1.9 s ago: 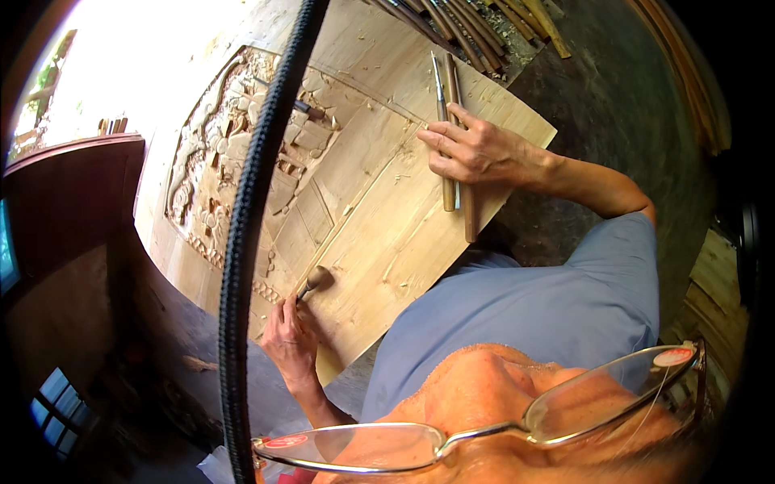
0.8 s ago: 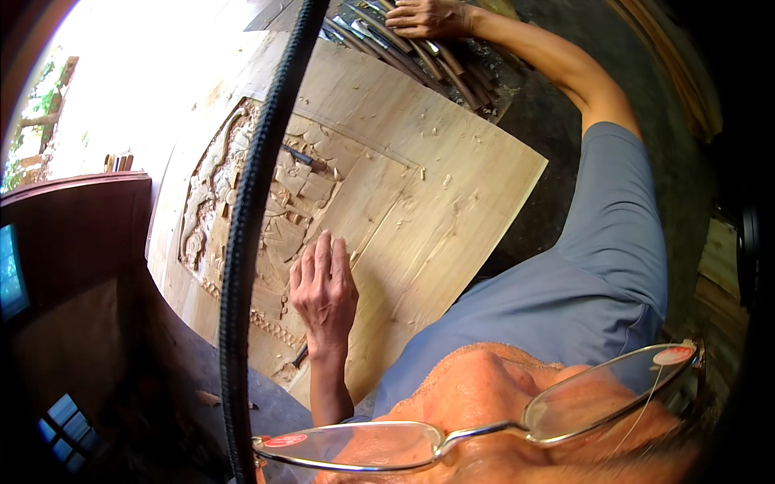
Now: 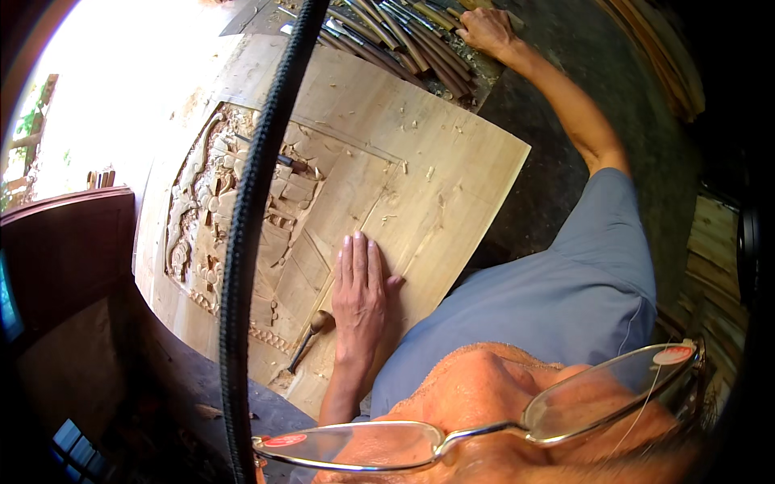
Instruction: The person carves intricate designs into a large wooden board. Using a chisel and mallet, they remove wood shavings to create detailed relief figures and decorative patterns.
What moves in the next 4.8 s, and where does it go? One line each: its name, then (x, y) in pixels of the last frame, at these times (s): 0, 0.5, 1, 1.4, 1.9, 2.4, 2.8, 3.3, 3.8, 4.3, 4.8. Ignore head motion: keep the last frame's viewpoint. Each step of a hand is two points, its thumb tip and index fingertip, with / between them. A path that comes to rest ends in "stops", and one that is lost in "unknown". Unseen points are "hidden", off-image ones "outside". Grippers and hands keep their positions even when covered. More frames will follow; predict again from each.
long wooden-handled carving chisel: hidden hidden hidden hidden hidden hidden hidden (381, 251) (361, 222) stops
left hand: (396, 275)/(370, 241) (392, 295)/(376, 272) (385, 314)/(378, 299) (327, 320)/(309, 307) (330, 328)/(316, 317) (327, 331)/(310, 315) (350, 310)/(317, 297) (360, 268)/(345, 255) (355, 252)/(333, 237) stops
right hand: (464, 31)/(472, 25) (471, 13)/(475, 15) outside outside outside outside outside (394, 228)/(378, 244) (363, 227)/(343, 230) (366, 224)/(347, 227) (376, 221)/(350, 235)

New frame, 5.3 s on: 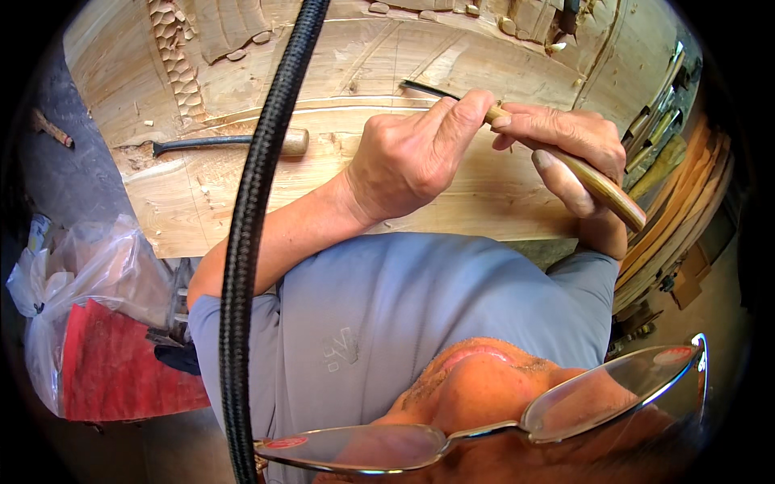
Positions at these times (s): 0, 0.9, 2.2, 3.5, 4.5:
long wooden-handled carving chisel: (528, 136) (524, 132) (521, 139) (514, 136) (510, 124)
left hand: (453, 120)/(483, 93) (439, 123)/(487, 90) (433, 127)/(484, 97) (433, 126)/(476, 95) (439, 124)/(470, 79)
right hand: (542, 160)/(501, 124) (534, 150)/(500, 132) (533, 155)/(494, 135) (524, 152)/(487, 136) (526, 143)/(485, 124)

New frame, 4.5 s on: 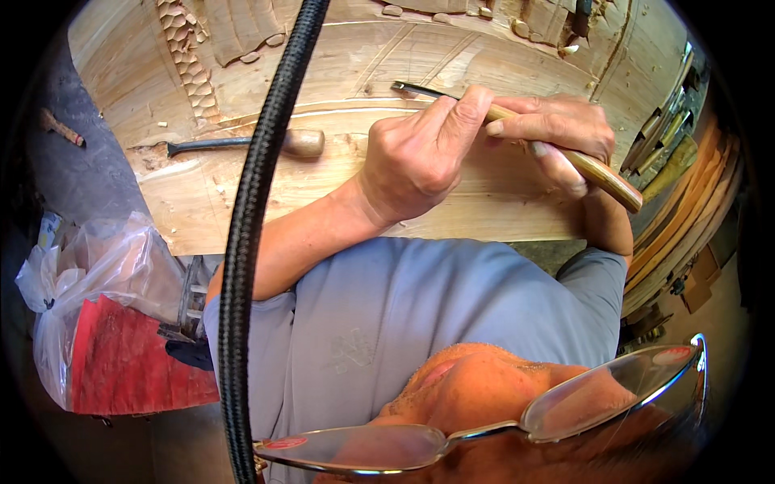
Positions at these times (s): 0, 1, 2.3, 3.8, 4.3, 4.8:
long wooden-handled carving chisel: (523, 126) (517, 124) (518, 136) (502, 129) (507, 132) (509, 127)
left hand: (454, 125)/(484, 80) (437, 123)/(474, 79) (449, 128)/(481, 91) (462, 126)/(476, 93) (465, 130)/(483, 93) (461, 123)/(472, 87)
right hand: (540, 146)/(499, 126) (526, 145)/(485, 122) (523, 148)/(499, 113) (508, 140)/(482, 106) (516, 143)/(490, 114) (514, 135)/(485, 103)

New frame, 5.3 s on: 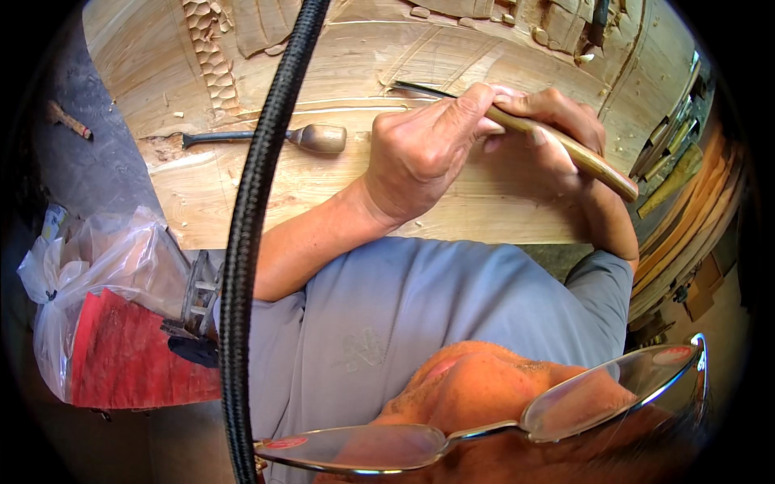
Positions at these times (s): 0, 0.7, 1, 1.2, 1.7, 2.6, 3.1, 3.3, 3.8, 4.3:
long wooden-handled carving chisel: (521, 125) (525, 130) (523, 131) (518, 128) (536, 159) (565, 152) (563, 143) (562, 142) stops
left hand: (474, 121)/(494, 90) (472, 124)/(493, 91) (476, 123)/(495, 93) (474, 123)/(492, 91) (489, 158)/(508, 116) (489, 161)/(513, 95) (499, 145)/(528, 96) stops
right hand: (523, 133)/(496, 101) (532, 138)/(503, 107) (527, 140)/(499, 107) (520, 145)/(496, 107) (546, 165)/(518, 136) (568, 160)/(539, 119) (562, 149)/(534, 114) stops

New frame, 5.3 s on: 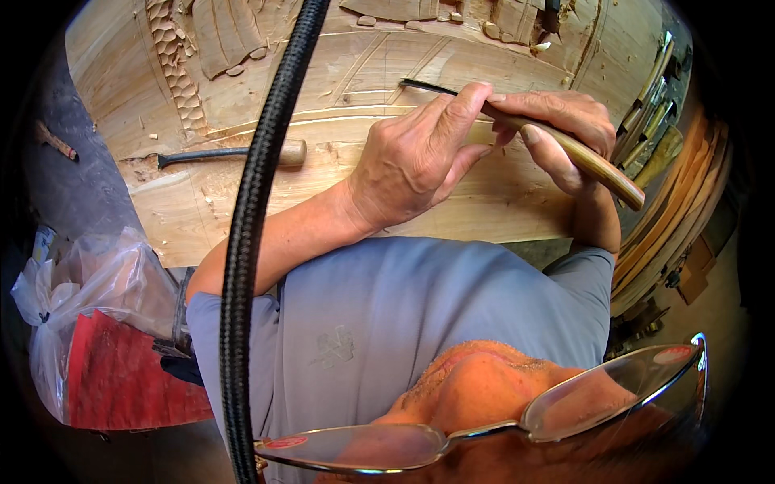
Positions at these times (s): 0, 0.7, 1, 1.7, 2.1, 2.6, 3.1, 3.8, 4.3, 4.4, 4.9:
long wooden-handled carving chisel: (528, 126) (525, 130) (528, 135) (527, 127) (523, 125) (517, 121) (501, 118) (518, 136) (520, 136) (520, 136) (513, 134)
left hand: (469, 148)/(492, 82) (474, 148)/(486, 84) (471, 136)/(486, 82) (467, 114)/(491, 88) (458, 118)/(482, 88) (446, 120)/(476, 86) (441, 114)/(465, 85) (438, 126)/(483, 96) (452, 120)/(482, 92) (461, 120)/(488, 90) (449, 121)/(477, 93)
right hand: (524, 130)/(493, 97) (515, 131)/(489, 102) (513, 134)/(491, 106) (511, 124)/(487, 102) (514, 121)/(486, 102) (514, 117)/(484, 99) (493, 120)/(470, 100) (517, 132)/(487, 112) (514, 130)/(485, 111) stops

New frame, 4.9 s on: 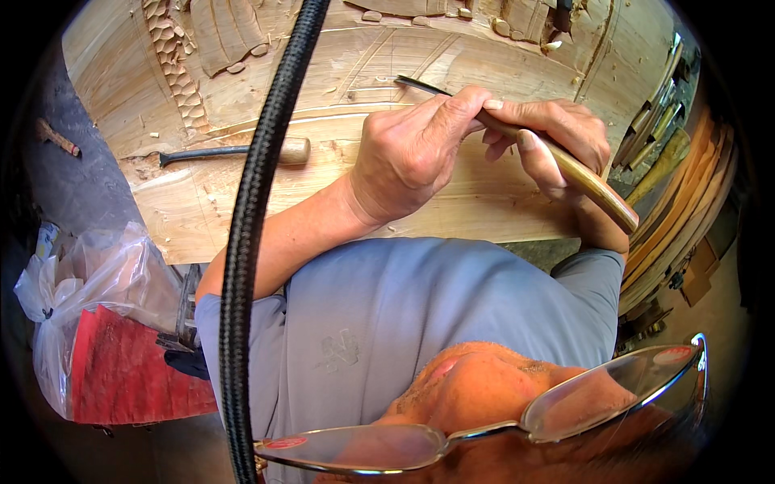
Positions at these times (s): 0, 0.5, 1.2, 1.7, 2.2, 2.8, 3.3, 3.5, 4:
long wooden-handled carving chisel: (523, 134) (516, 126) (505, 122) (509, 133) (511, 129) (503, 123) (497, 123) (502, 126) (492, 135)
left hand: (458, 119)/(487, 92) (446, 114)/(479, 89) (429, 118)/(467, 85) (438, 121)/(469, 92) (458, 120)/(475, 81) (447, 110)/(466, 79) (440, 114)/(461, 82) (449, 118)/(467, 85) (468, 136)/(467, 95)
right hand: (521, 130)/(490, 109) (511, 125)/(485, 105) (500, 124)/(473, 102) (513, 132)/(481, 108) (507, 124)/(480, 104) (494, 119)/(468, 98) (495, 123)/(466, 99) (501, 122)/(470, 103) (494, 127)/(468, 110)

